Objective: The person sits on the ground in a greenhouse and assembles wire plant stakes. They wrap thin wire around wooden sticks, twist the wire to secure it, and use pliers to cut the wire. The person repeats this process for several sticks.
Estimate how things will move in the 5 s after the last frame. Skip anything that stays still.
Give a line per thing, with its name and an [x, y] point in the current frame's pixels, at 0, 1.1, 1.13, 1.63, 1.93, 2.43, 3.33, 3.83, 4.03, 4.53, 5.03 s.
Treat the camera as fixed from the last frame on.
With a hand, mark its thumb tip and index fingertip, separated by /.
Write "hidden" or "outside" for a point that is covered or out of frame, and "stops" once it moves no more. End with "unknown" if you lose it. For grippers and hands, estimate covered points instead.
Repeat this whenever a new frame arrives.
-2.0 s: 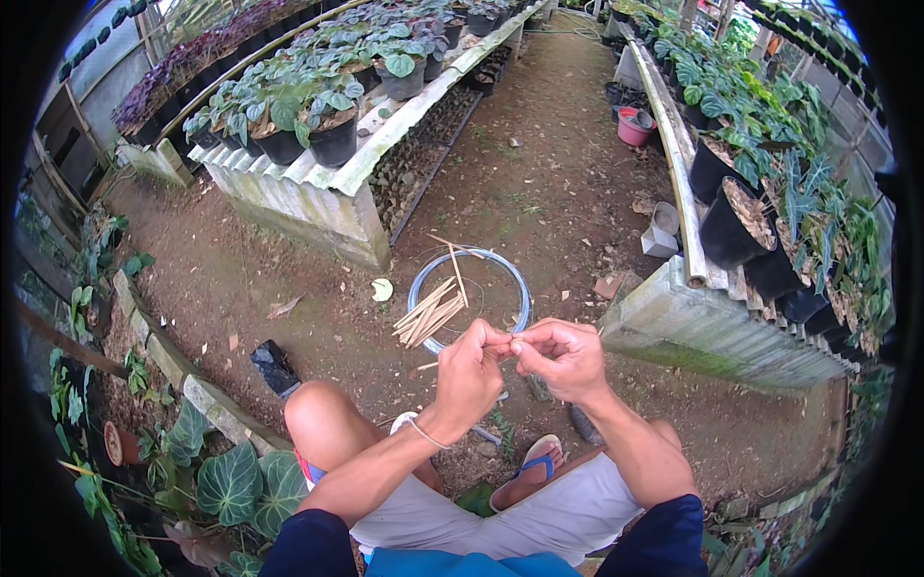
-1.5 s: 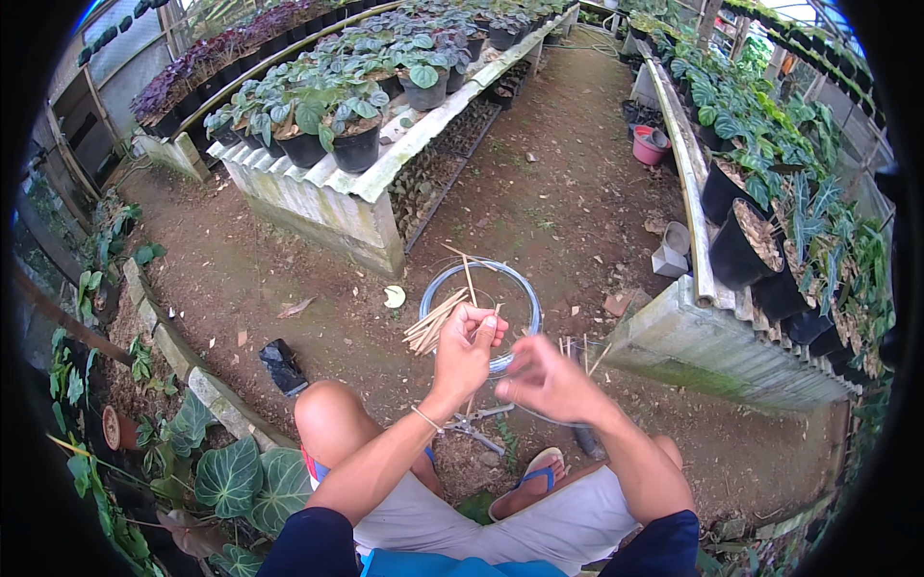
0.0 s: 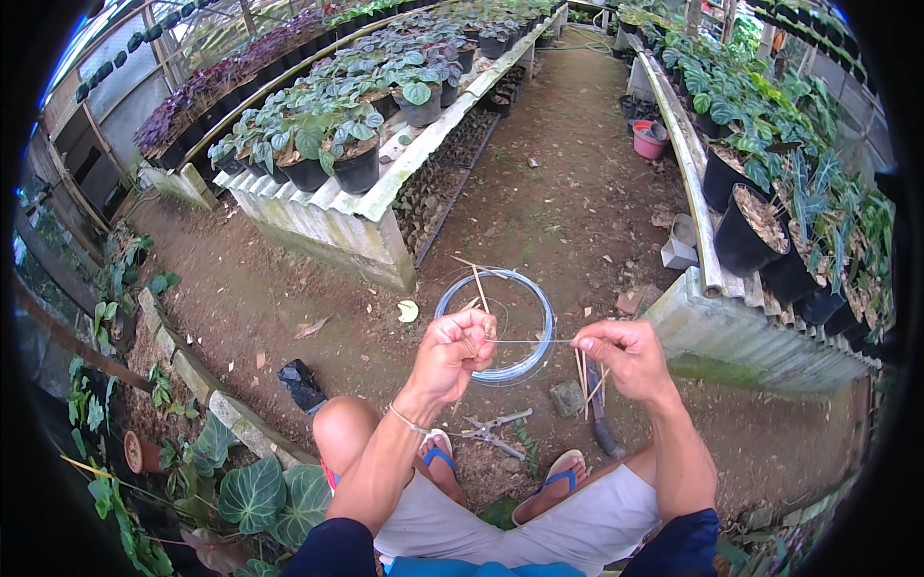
thin wire piece: [556, 342] [585, 296] [585, 296] [593, 318] [595, 322] [587, 324] [560, 285] [348, 253] [354, 255] [411, 271] [473, 395]
wooden stick with wire attached: [468, 372] [552, 386] [553, 386] [557, 401] [555, 404] hidden hidden [368, 300] [372, 293] [430, 282] [425, 390]
split bamboo stick: hidden hidden hidden hidden hidden hidden hidden hidden hidden [479, 351] [525, 366]
left hand: [488, 336]/[490, 332] [550, 377]/[550, 382] [552, 379]/[552, 385] [545, 392]/[549, 399] [550, 400]/[552, 408] [558, 410]/[558, 415] [547, 361]/[550, 370] [366, 274]/[378, 272] [372, 278]/[384, 274] [443, 285]/[451, 287] [465, 381]/[461, 375]
right hand: [581, 341]/[574, 341] [584, 325]/[590, 294] [582, 327]/[589, 295] [591, 332]/[581, 303] [598, 339]/[577, 303] [592, 338]/[564, 309] [617, 282]/[599, 275] [476, 394]/[467, 381] [442, 384]/[438, 359] [482, 375]/[487, 372] [524, 407]/[523, 403]

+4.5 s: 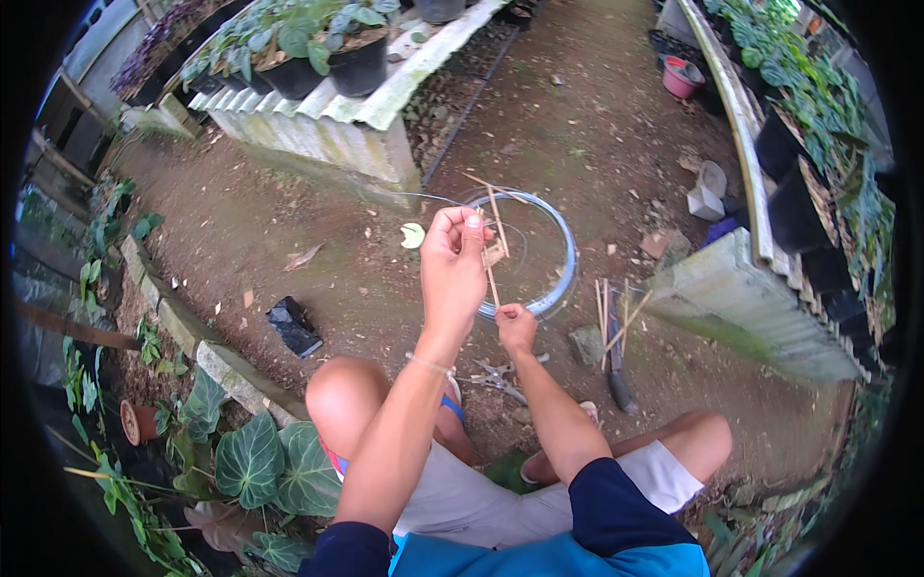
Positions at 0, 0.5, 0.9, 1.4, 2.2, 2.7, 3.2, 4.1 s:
thin wire piece: [430, 196] [485, 336] hidden hidden hidden hidden hidden hidden
wooden stick with wire attached: [481, 225] [434, 335] [441, 357] stops
split bamboo stick: [492, 284] [543, 305] [517, 317] [511, 322] [525, 325] [576, 322] [584, 332] [574, 306]
machete: [615, 353] [615, 353] [615, 353] [610, 345] [696, 360] [711, 304] [713, 294] [725, 318]
left hand: [474, 217]/[482, 219] [478, 321]/[473, 313] [528, 309]/[527, 303] [519, 305]/[516, 301] [534, 315]/[532, 306] [578, 314]/[581, 305] [579, 314]/[582, 305] [579, 327]/[582, 318]
right hand: [496, 312]/[500, 309] [540, 352]/[539, 347] [537, 359]/[533, 350] [607, 379]/[613, 371] [689, 364]/[691, 364] [702, 368]/[695, 366] [672, 376]/[674, 364] [658, 376]/[667, 370]

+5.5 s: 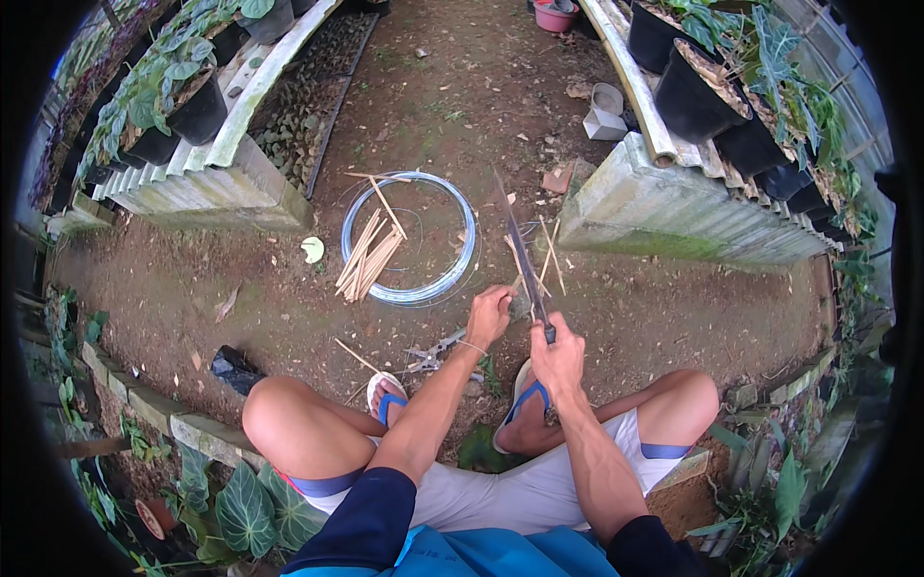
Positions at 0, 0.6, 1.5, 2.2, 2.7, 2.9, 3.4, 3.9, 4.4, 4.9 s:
split bamboo stick: [513, 288] [513, 288] hidden hidden hidden hidden hidden [498, 279] [457, 267] [453, 149]
machete: [523, 263] [523, 260] [605, 293] [672, 305] [668, 324] [672, 315] [690, 295] [654, 284] [685, 235] [582, 316]
left hand: [506, 298]/[513, 292] [506, 298]/[513, 292] [561, 189]/[556, 155] [589, 214]/[597, 175] [576, 238]/[583, 200] [599, 217]/[610, 176] [516, 210]/[506, 168] [494, 284]/[502, 282] [464, 258]/[470, 268] [478, 151]/[486, 160]
right hand: [540, 323]/[545, 327] [539, 325]/[543, 330] [537, 330]/[542, 333] [531, 336]/[537, 336] [529, 335]/[534, 335] [530, 333]/[536, 328] [529, 335]/[536, 332] [534, 329]/[540, 332] [589, 298]/[585, 307] [518, 325]/[537, 316]

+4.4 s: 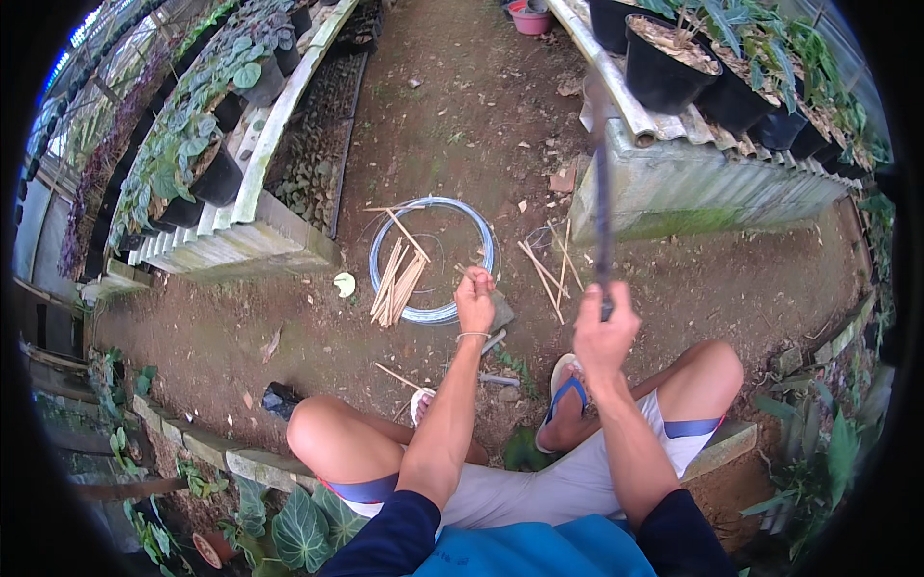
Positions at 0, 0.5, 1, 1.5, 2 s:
wooden stick with wire attached: [399, 378] [399, 378] [399, 378] [399, 378] [434, 331]
split bamboo stick: [475, 280] [434, 175] [310, 258] [308, 257] [302, 273]
machete: [602, 209] [546, 302] [494, 315] [471, 315] [471, 315]
left hand: [479, 270]/[487, 279] [456, 173]/[466, 179] [313, 240]/[331, 243] [311, 242]/[332, 244] [294, 243]/[311, 237]
right hand: [591, 288]/[590, 297] [542, 325]/[559, 315] [553, 345]/[562, 329] [438, 398]/[454, 407] [477, 319]/[476, 317]

